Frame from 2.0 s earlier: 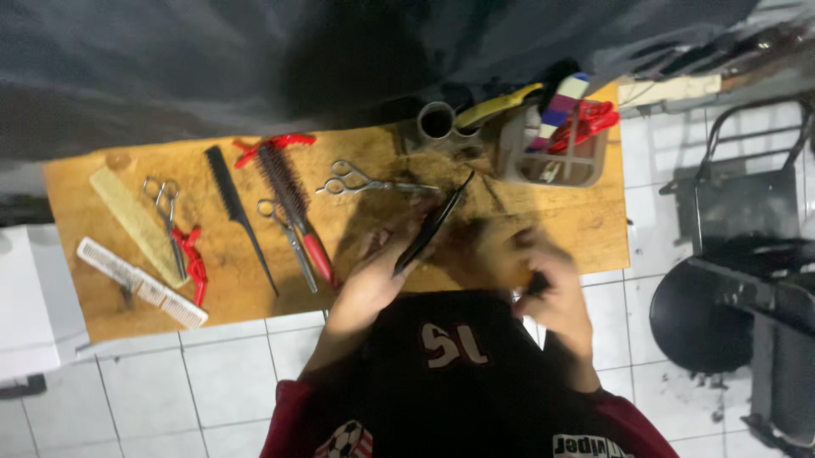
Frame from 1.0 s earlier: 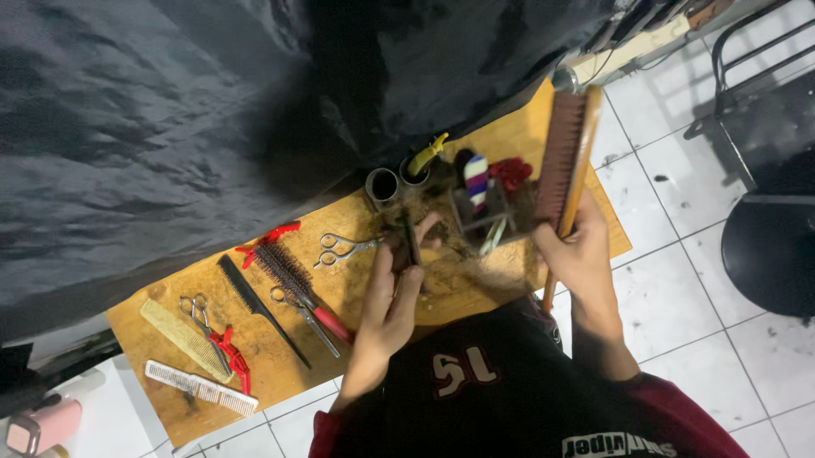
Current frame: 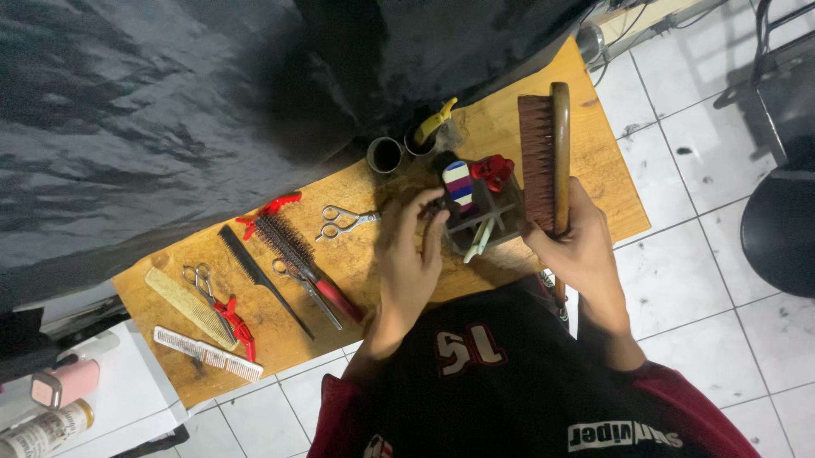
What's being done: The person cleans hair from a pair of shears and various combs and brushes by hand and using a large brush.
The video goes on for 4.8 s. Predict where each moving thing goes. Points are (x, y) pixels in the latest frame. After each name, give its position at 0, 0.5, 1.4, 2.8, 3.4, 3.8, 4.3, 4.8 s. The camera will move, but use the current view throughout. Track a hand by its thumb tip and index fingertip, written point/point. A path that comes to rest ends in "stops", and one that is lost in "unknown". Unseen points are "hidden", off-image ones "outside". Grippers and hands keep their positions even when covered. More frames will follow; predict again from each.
large wooden bristle brush: (546, 165) (555, 167) (435, 265) (445, 213) (444, 221) (430, 270) (404, 154) (393, 256)
silver thinning shears: (353, 220) (353, 220) (353, 220) (392, 234) (338, 248) (323, 250) (352, 282) (333, 255)
wide black comb: (437, 204) (433, 175) (412, 164) stops
left hand: (444, 212)/(440, 190) (442, 197)/(424, 173) (416, 253)/(408, 225) (407, 223)/(404, 200) (358, 235)/(365, 203) (325, 236)/(345, 204) (352, 273)/(387, 218) (303, 257)/(364, 203)
right hand: (525, 224)/(537, 198) (525, 221)/(540, 200) (477, 304)/(474, 264) (450, 261)/(459, 236) (451, 276)/(442, 228) (466, 304)/(449, 259) (438, 215)/(448, 167) (435, 289)/(419, 258)

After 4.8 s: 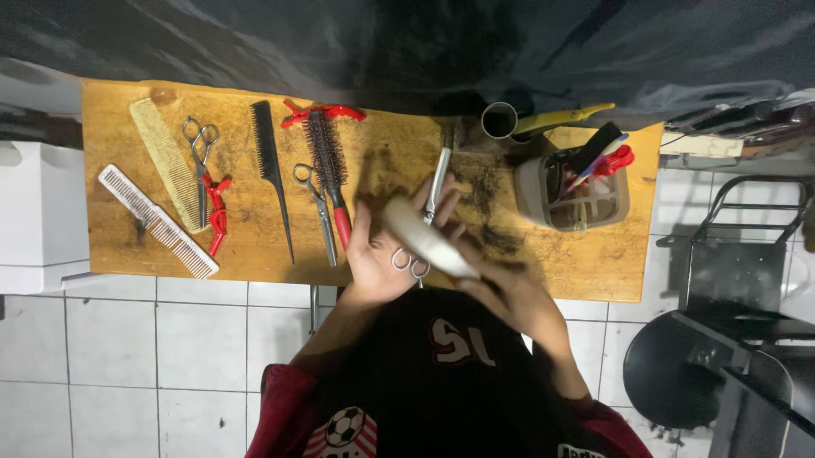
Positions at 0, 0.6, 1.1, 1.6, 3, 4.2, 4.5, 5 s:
large wooden bristle brush: (430, 242) (412, 268) (437, 243) (494, 158) (481, 141) (427, 193) (433, 166) (424, 212)
silver thinning shears: (432, 206) (419, 212) (414, 199) (438, 236) (445, 235) (436, 184) (423, 225) (382, 160)
left hand: (356, 201)/(435, 179) (356, 195)/(428, 169) (353, 190)/(421, 165) (388, 203)/(453, 189) (440, 250)/(446, 204) (376, 199)/(445, 181) (430, 236)/(437, 197) (386, 210)/(376, 175)
right hand: (459, 289)/(457, 254) (457, 310)/(451, 288) (470, 299)/(465, 266) (492, 227)/(521, 176) (484, 213)/(508, 160) (455, 252)/(462, 198) (457, 230)/(468, 175) (452, 259)/(457, 218)

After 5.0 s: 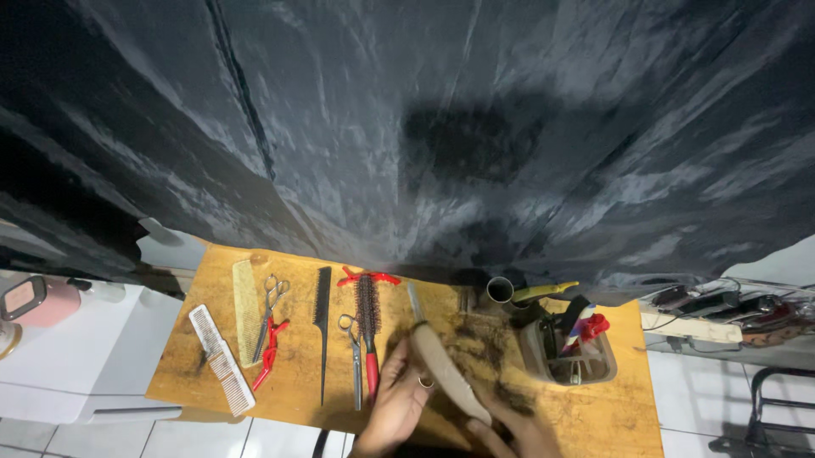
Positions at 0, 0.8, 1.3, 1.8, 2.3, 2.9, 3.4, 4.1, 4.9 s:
large wooden bristle brush: (448, 373) (456, 370) (469, 355) (483, 337) (441, 370) (457, 353) (487, 306) (478, 321) (481, 321)
silver thinning shears: (418, 324) (419, 340) (434, 354) (472, 388) (421, 326) (438, 377) (466, 376) (456, 383) (459, 388)
left hand: (416, 367)/(412, 336) (421, 354)/(421, 341) (431, 360)/(435, 338) (461, 364)/(472, 345) (414, 335)/(424, 315) (419, 338)/(442, 318) (463, 397)/(466, 351) (451, 395)/(457, 361) (453, 384)/(465, 373)
right hand: (471, 424)/(477, 382) (488, 382)/(490, 348) (490, 369)/(496, 334) (490, 360)/(499, 327) (483, 371)/(490, 336) (481, 406)/(482, 364) (492, 363)/(506, 323) (483, 373)/(503, 334) (482, 376)/(500, 335)

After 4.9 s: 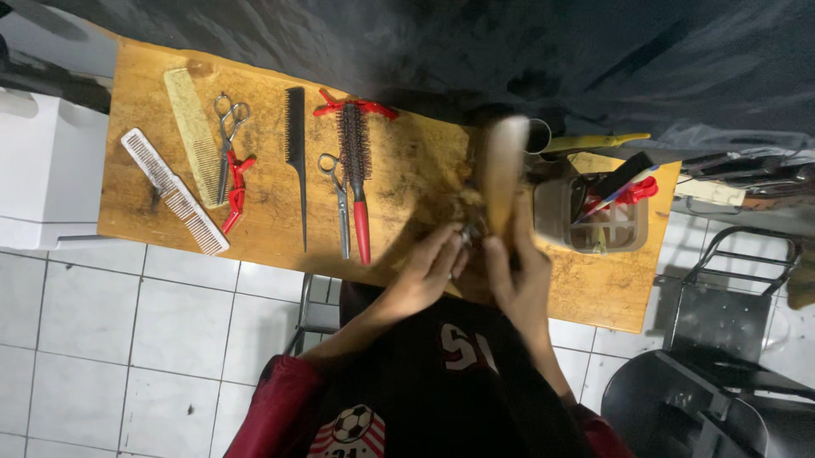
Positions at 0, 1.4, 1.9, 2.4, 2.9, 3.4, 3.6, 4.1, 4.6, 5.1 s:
large wooden bristle brush: (502, 176) (490, 189) (445, 242) (457, 242) (516, 182) (461, 208) (527, 179) (557, 184) (459, 205) (457, 198)
silver thinning shears: (461, 247) (437, 257) (436, 214) (424, 208) (450, 243) (435, 233) (438, 235) (434, 250) (422, 222) (420, 233)
left hand: (454, 243)/(469, 232) (433, 244)/(461, 205) (396, 207)/(440, 188) (411, 225)/(437, 189) (434, 261)/(454, 222) (405, 231)/(433, 209) (428, 260)/(447, 225) (421, 255)/(437, 235) (428, 245)/(429, 213) (418, 249)/(418, 234)
right hand: (494, 240)/(523, 195) (492, 252)/(515, 215) (462, 295)/(469, 257) (466, 298)/(469, 259) (505, 245)/(533, 208) (474, 266)/(486, 229) (489, 244)/(544, 192) (509, 254)/(536, 212) (431, 273)/(464, 228) (442, 274)/(461, 230)

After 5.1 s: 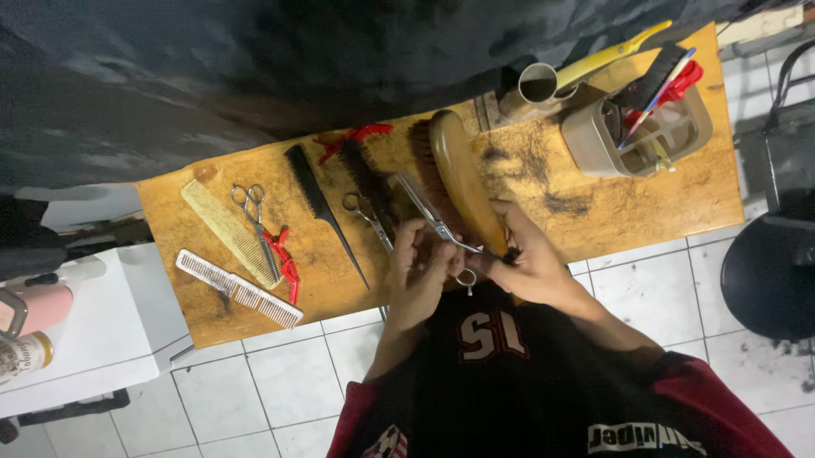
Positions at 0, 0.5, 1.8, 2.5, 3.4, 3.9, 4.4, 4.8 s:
large wooden bristle brush: (461, 181) (531, 127) (471, 256) (466, 209) (441, 279) (451, 249) (455, 206) (460, 283)
silver thinning shears: (441, 229) (477, 262) (441, 236) (452, 244) (411, 222) (423, 231) (437, 241) (397, 218)
left hand: (446, 245)/(440, 230) (422, 260)/(475, 245) (425, 253)/(445, 234) (432, 242)/(439, 218) (334, 224)/(414, 175) (338, 220)/(427, 179) (360, 212)/(443, 194) (390, 224)/(395, 183)
right hand: (479, 259)/(478, 210) (516, 235)/(525, 174) (519, 275)/(510, 241) (507, 244)/(512, 198) (488, 310)/(470, 278) (490, 284)/(475, 248) (490, 248)/(484, 205) (503, 312)/(475, 274)

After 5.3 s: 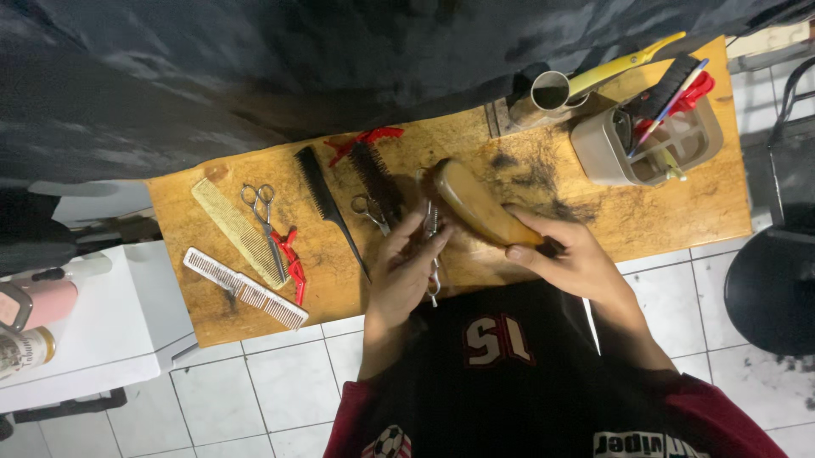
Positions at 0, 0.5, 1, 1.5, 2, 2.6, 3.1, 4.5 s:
large wooden bristle brush: (481, 207) (512, 165) (512, 162) (495, 188) (459, 297) (460, 304) (528, 200) (592, 289)
silver thinning shears: (430, 242) (453, 246) (450, 234) (458, 238) (429, 228) (441, 228) (485, 269) (499, 263)
left hand: (442, 239)/(448, 209) (462, 254)/(446, 194) (460, 258)/(429, 187) (469, 273)/(442, 189) (349, 221)/(410, 171) (360, 218)/(429, 183) (468, 295)/(483, 242) (498, 260)/(488, 247)
right hand: (514, 256)/(509, 213) (529, 222)/(541, 180) (529, 215)/(544, 170) (522, 230)/(527, 191) (504, 319)/(483, 283) (505, 328)/(493, 303) (515, 248)/(550, 239) (539, 269)/(541, 260)

